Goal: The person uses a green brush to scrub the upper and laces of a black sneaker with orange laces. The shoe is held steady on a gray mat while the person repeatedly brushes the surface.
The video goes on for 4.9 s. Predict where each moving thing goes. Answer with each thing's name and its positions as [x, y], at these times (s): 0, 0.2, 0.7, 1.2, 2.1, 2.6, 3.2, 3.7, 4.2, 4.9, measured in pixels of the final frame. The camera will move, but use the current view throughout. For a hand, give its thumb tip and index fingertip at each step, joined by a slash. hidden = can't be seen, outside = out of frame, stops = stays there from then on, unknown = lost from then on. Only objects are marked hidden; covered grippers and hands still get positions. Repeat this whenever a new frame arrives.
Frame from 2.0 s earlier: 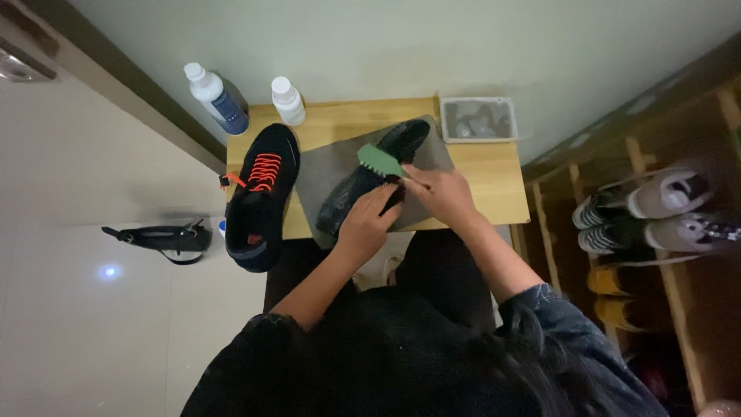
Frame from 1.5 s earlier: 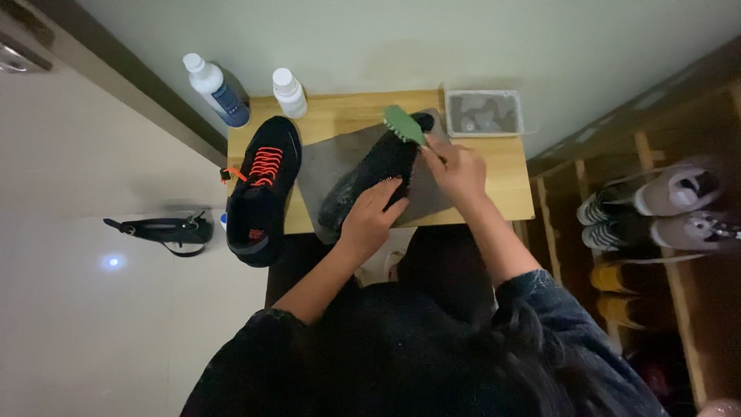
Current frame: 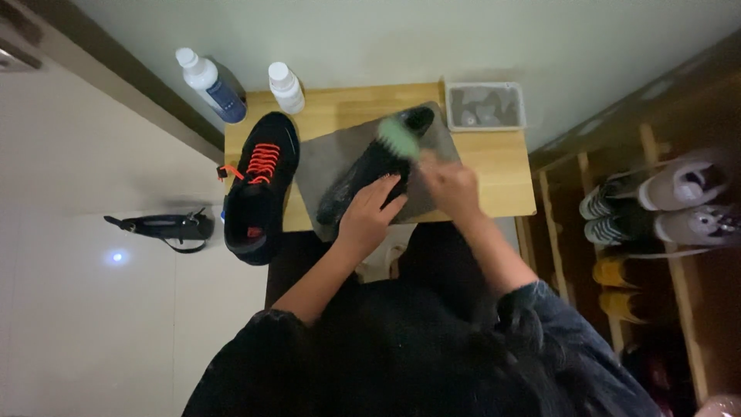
green scrub brush: [408, 148] [426, 136] [405, 161] [423, 148] [419, 152] [445, 132] [470, 124] [417, 147] [373, 198] [392, 184]
left hand: [399, 200]/[403, 194] [402, 201]/[405, 195] [399, 201]/[403, 196] [399, 199]/[403, 193] [399, 200]/[401, 195] [399, 201]/[403, 195] [397, 201]/[402, 196] [400, 202]/[402, 197] [405, 225]/[398, 223] [401, 247]/[403, 247]
right hand: [423, 165]/[432, 181] [441, 155]/[443, 157] [415, 186]/[424, 183] [428, 176]/[437, 180] [430, 176]/[440, 189] [451, 154]/[449, 147] [473, 151]/[479, 138] [434, 167]/[433, 156] [391, 207]/[389, 198] [411, 195]/[409, 187]

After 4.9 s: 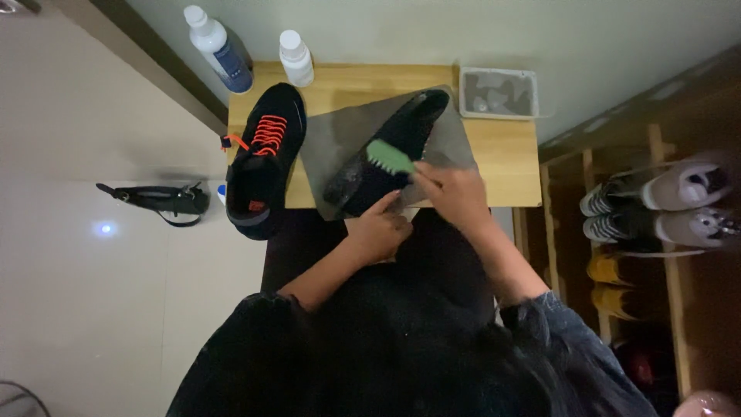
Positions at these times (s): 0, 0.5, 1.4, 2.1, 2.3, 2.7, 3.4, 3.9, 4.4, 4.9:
green scrub brush: [401, 163] [380, 183] [395, 174] [418, 159] [421, 154] [435, 148] [435, 147] [439, 142] [436, 167] [434, 173]
left hand: [404, 229]/[405, 230] [407, 221]/[409, 215] [408, 221]/[401, 225] [403, 219]/[408, 214] [402, 201]/[418, 193] [402, 165]/[407, 163] [358, 159]/[364, 138] [375, 164]/[396, 138] [400, 171]/[395, 167] [401, 189]/[412, 170]
right hand: [420, 176]/[418, 168] [397, 200]/[396, 188] [413, 198]/[421, 200] [436, 182]/[437, 171] [431, 177]/[434, 173] [448, 174]/[449, 161] [448, 163]/[448, 153] [449, 163]/[453, 151] [445, 188]/[449, 176] [441, 196]/[443, 182]

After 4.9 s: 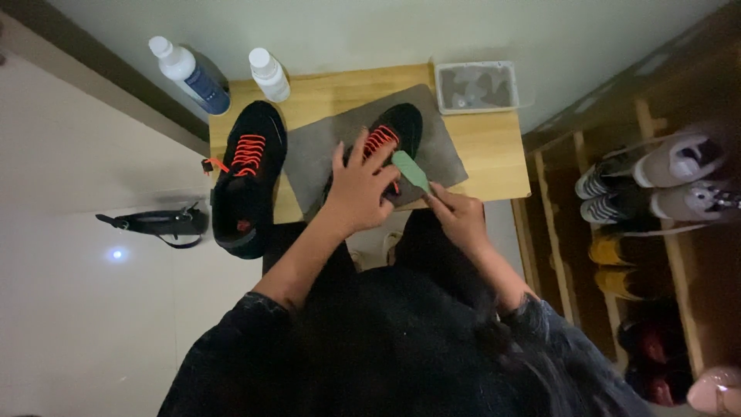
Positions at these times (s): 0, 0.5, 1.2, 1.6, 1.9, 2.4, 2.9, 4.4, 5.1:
green scrub brush: [417, 177] [484, 127] [468, 101] [479, 102] [476, 102] [485, 101] [490, 97] [479, 98] [398, 151]
black sneaker with orange laces: [373, 163] [374, 164] [368, 168] [366, 165] [361, 166] [359, 167] [359, 166] [360, 153] [359, 153]
left hand: [383, 198]/[393, 178] [371, 166]/[377, 154] [353, 151]/[361, 140] [340, 149]/[350, 143] [328, 149]/[340, 146] [340, 151]/[351, 141] [345, 158]/[358, 139] [353, 180]/[356, 175] [331, 164]/[340, 164]
right hand: [426, 199]/[427, 185] [488, 152]/[494, 143] [484, 114]/[486, 127] [483, 130]/[488, 116] [480, 133]/[485, 116] [507, 122]/[507, 118] [505, 119]/[511, 116] [491, 125]/[484, 129] [414, 151]/[413, 150]

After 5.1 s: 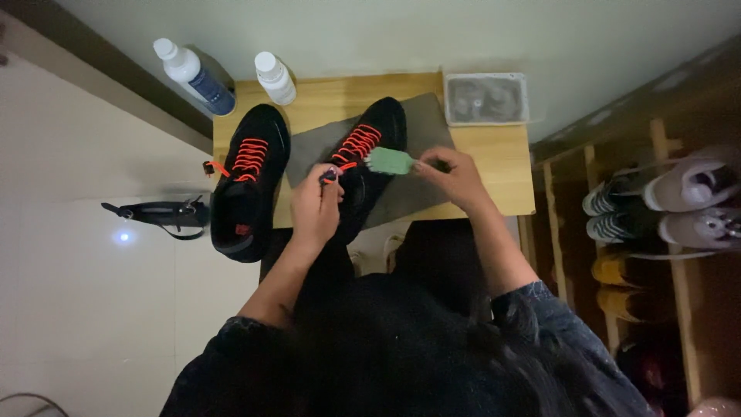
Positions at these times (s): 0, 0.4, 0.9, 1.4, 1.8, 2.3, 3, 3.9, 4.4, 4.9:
green scrub brush: [401, 163] [402, 154] [413, 154] [420, 126] [426, 118] [453, 129] [427, 157] [447, 145] [428, 148] [418, 134]
black sneaker with orange laces: [360, 166] [359, 168] [362, 171] [365, 169] [377, 181] [399, 196] [396, 195] [397, 198] [392, 194] [387, 187]
left hand: [331, 176]/[340, 175] [345, 180]/[350, 176] [353, 184]/[356, 180] [383, 230]/[384, 222] [402, 238]/[401, 233] [425, 257]/[422, 255] [424, 255]/[421, 255] [426, 261]/[419, 259] [425, 258]/[422, 252] [416, 255]/[416, 247]
right hand: [417, 164]/[416, 163] [416, 160]/[417, 159] [426, 162]/[429, 162] [434, 140]/[438, 141] [440, 128]/[441, 129] [465, 143]/[470, 140] [438, 170]/[448, 167] [463, 156]/[469, 156] [440, 157]/[444, 162] [434, 146]/[435, 149]

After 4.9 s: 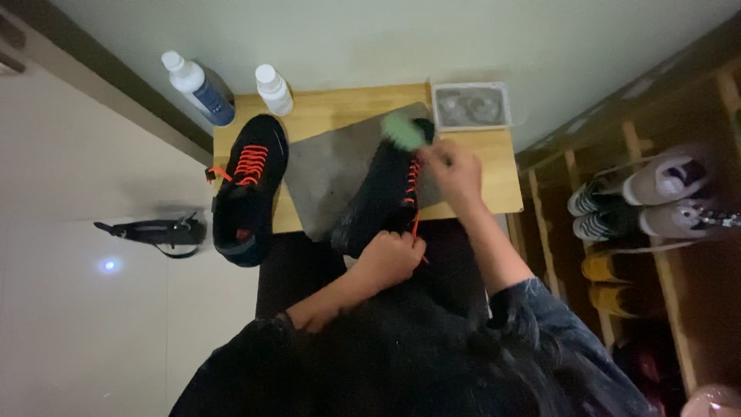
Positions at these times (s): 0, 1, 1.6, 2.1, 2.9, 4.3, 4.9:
green scrub brush: [412, 138] [404, 128] [399, 118] [389, 125] [405, 118] [408, 130] [411, 135]
black sneaker with orange laces: [384, 189] [380, 187] [374, 180] [361, 174] [356, 169] stops
left hand: [415, 253]/[414, 245] [411, 252]/[407, 248] [390, 238]/[392, 229] [374, 221]/[377, 216] [346, 215]/[358, 208] stops
right hand: [428, 148]/[428, 151] [419, 139]/[423, 144] [408, 127]/[413, 134] [401, 129]/[405, 131] [420, 129]/[423, 132] [420, 136]/[422, 138] [423, 151]/[430, 155]

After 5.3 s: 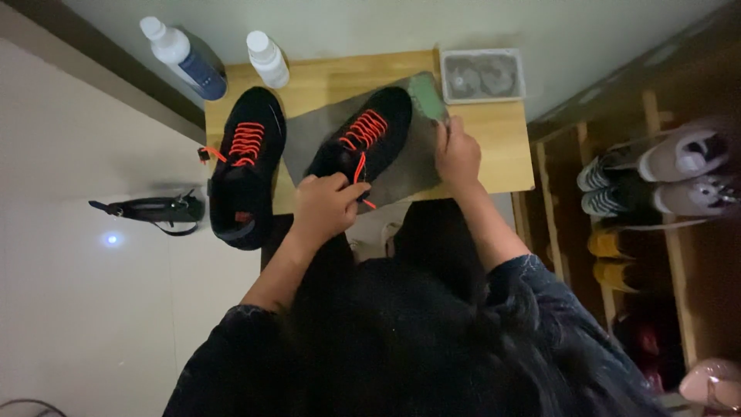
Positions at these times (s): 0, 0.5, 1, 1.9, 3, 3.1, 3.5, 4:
green scrub brush: [432, 105] [431, 114] [418, 116] [417, 117] [415, 118] [408, 121] [430, 109] [418, 107]
right hand: [440, 125]/[448, 133] [438, 132]/[448, 141] [424, 133]/[434, 146] [425, 133]/[438, 143] [422, 133]/[438, 141] [419, 139]/[434, 144] [438, 120]/[446, 131] [428, 122]/[439, 134]

